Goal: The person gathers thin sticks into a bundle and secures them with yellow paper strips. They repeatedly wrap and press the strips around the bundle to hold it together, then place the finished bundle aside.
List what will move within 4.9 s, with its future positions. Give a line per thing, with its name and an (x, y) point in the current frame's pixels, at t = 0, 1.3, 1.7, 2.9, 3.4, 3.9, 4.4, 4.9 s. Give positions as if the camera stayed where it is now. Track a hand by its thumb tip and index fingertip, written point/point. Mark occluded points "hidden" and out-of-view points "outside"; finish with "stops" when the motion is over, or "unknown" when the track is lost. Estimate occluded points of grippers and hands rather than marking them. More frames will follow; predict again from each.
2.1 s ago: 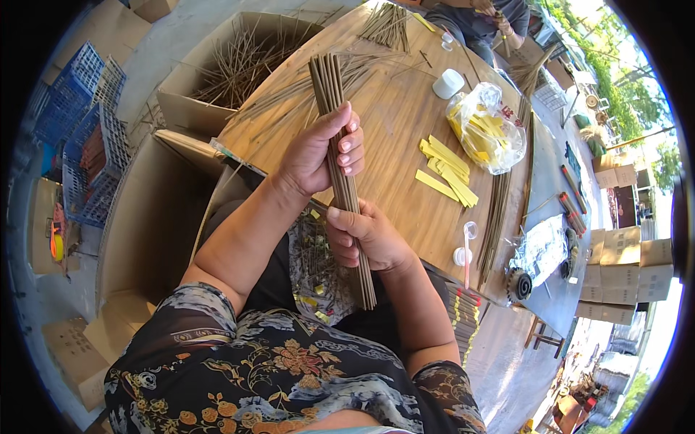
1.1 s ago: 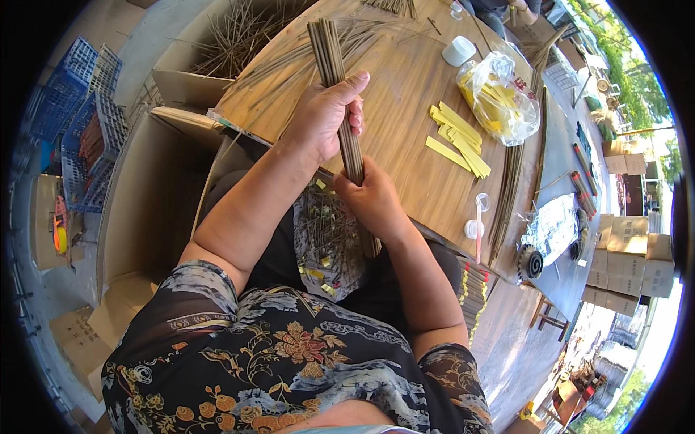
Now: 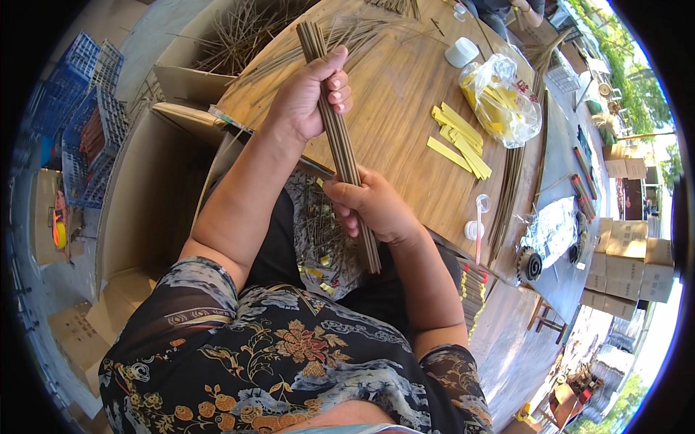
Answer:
bundle of thin brown sticks: (341, 150) (318, 165) (332, 178) (329, 315) (356, 356) (363, 336) (336, 318) (323, 285)
left hand: (339, 47)/(335, 69) (294, 21)/(291, 41) (323, 37)/(317, 56) (286, 77)/(282, 124) (357, 128)/(368, 139) (427, 117)/(411, 127) (344, 90)/(358, 92) (316, 73)/(319, 82)
right hand: (329, 186)/(334, 194) (322, 238)/(330, 240) (331, 245)/(341, 250) (331, 365)/(336, 360) (345, 389)/(355, 380) (348, 368)/(358, 361) (329, 365)/(338, 358) (327, 342)/(338, 338)

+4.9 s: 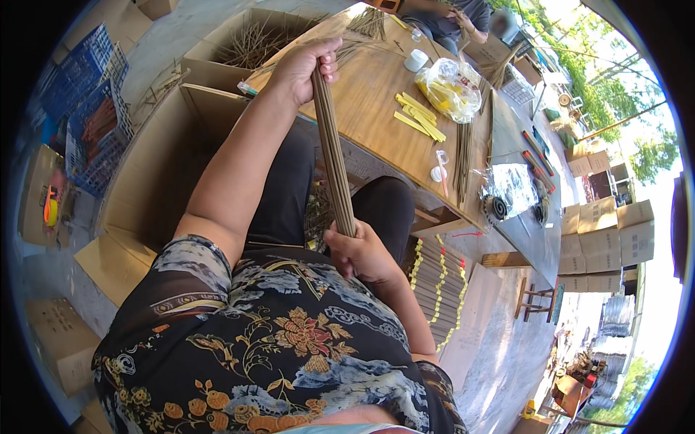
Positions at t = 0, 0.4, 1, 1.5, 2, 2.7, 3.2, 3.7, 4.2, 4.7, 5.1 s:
bundle of thin brown sticks: (333, 161) (334, 154) (338, 145) (357, 143) (360, 146) (359, 148) (360, 153) (364, 145) (341, 143) (336, 144) (338, 153)
single thin brown stick: hidden hidden hidden hidden hidden (350, 127) (331, 76) hidden hidden hidden hidden
left hand: (339, 39)/(337, 47) (330, 35)/(320, 46) (295, 29)/(332, 54) (302, 47)/(325, 55) (347, 73)/(350, 60) (342, 75)/(349, 72) (283, 5)/(282, 10) (245, 6)/(231, 7) (354, 101)/(360, 106) (342, 82)/(338, 98) (347, 78)/(342, 96)
right hand: (333, 230)/(341, 235) (329, 229)/(339, 235) (335, 218)/(343, 223) (346, 213)/(355, 219) (351, 217)/(358, 222) (352, 217)/(362, 221) (354, 219)/(363, 224) (349, 210)/(356, 217) (331, 216)/(339, 223) (335, 212)/(347, 217) (327, 223)/(332, 221)

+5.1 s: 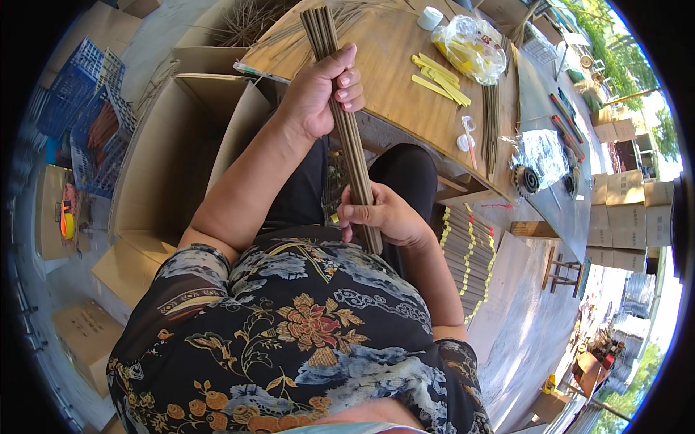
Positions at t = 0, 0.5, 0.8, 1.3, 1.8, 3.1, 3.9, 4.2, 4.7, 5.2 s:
bundle of thin brown sticks: (347, 132) (347, 139) (353, 126) (347, 130) (355, 145) (344, 137) (337, 140) (337, 130) stops
left hand: (349, 44)/(345, 66) (331, 36)/(334, 62) (367, 72)/(363, 86) (362, 70)/(353, 91) (369, 71)/(363, 93) (347, 50)/(343, 68) (339, 49)/(334, 69) (341, 49)/(334, 68) (359, 67)/(350, 85) (357, 65)/(353, 78)
right hand: (342, 212)/(348, 208) (349, 202)/(357, 211) (346, 187)/(360, 190) (343, 190)/(358, 192) (340, 179)/(349, 186) (330, 178)/(338, 186) (326, 189)/(336, 197) (334, 173)/(351, 176) (329, 184)/(339, 196) (325, 174)/(339, 184)

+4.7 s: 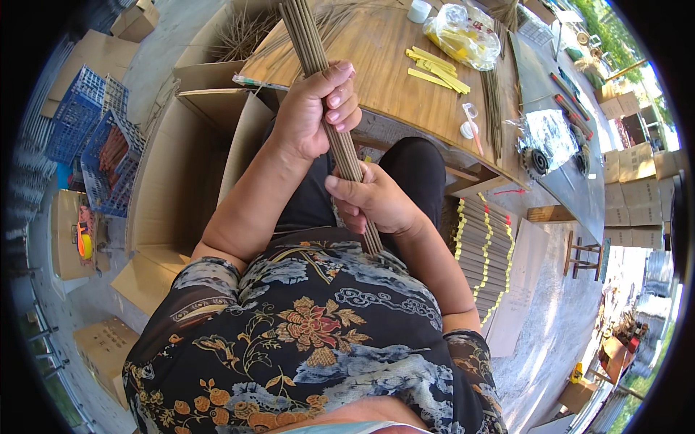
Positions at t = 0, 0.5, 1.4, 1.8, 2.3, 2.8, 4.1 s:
bundle of thin brown sticks: (338, 132) (338, 129) (334, 131) (330, 133) (327, 132) (331, 128) (303, 110)
left hand: (346, 65)/(339, 83) (345, 63)/(342, 76) (338, 62)/(341, 69) (328, 61)/(334, 65) (320, 61)/(331, 71) (328, 71)/(330, 98) (286, 58)/(297, 81)
right hand: (331, 181)/(343, 192) (327, 172)/(343, 181) (324, 181)/(337, 186) (322, 192)/(339, 197) (321, 189)/(338, 194) (324, 181)/(337, 185) (334, 154)/(344, 151)

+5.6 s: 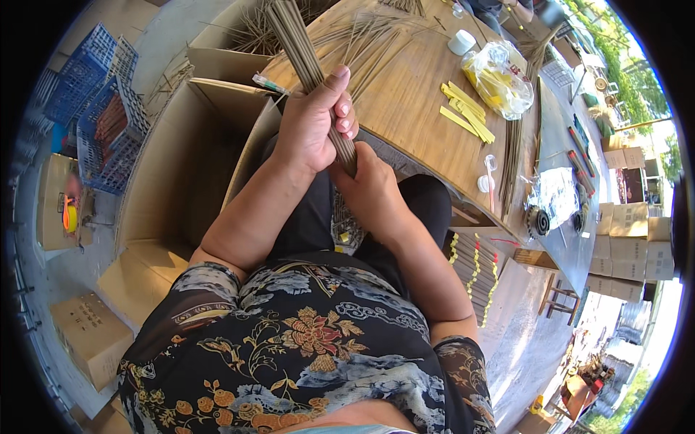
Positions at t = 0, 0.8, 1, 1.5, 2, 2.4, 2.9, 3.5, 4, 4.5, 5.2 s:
bundle of thin brown sticks: (331, 119) (348, 161) (366, 183) (364, 179) (363, 162) (372, 181) (372, 189) (453, 77) (446, 72) stops
left hand: (335, 64)/(336, 92) (357, 68)/(344, 99) (364, 76)/(369, 114) (373, 72)/(369, 106) (384, 66)/(372, 96) (388, 71)/(376, 102) (393, 76)/(382, 107) (515, 88)/(483, 96) (486, 82)/(468, 87) (487, 75)/(468, 79) (515, 93)/(486, 109)
right hand: (330, 168)/(350, 166) (340, 208)/(351, 214) (349, 227)/(362, 237) (343, 213)/(351, 218) (342, 195)/(355, 199) (356, 218)/(362, 226) (354, 218)/(366, 230) (401, 126)/(408, 114) (409, 102)/(412, 97) (401, 105)/(404, 102) (388, 162)/(394, 160)

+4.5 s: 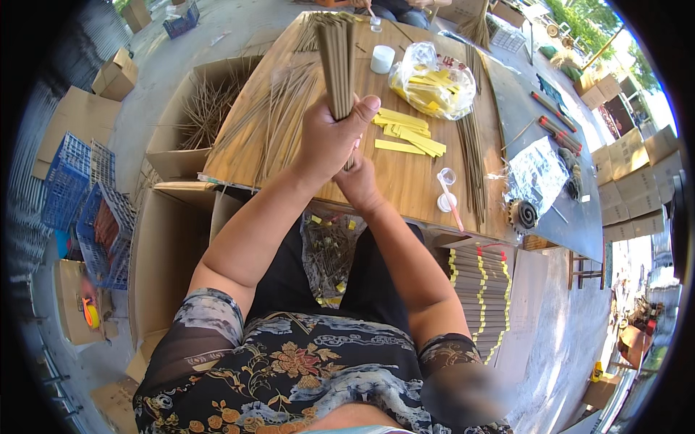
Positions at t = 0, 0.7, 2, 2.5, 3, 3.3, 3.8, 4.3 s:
bundle of thin brown sticks: (343, 114) (308, 142) (383, 259) (398, 170) (382, 110) (393, 108) (397, 188) (362, 248)
left hand: (374, 102)/(359, 117) (350, 140)/(332, 174) (348, 267)/(337, 244) (392, 217)/(390, 205) (382, 153)/(382, 143) (381, 145)/(377, 136) (370, 224)/(366, 206) (334, 278)/(337, 264)
right hand: (325, 162)/(329, 156) (315, 231)/(325, 225) (396, 242)/(389, 264) (339, 160)/(356, 196) (340, 98)/(349, 120) (360, 85)/(366, 111) (408, 131)/(412, 178) (379, 191)/(383, 235)

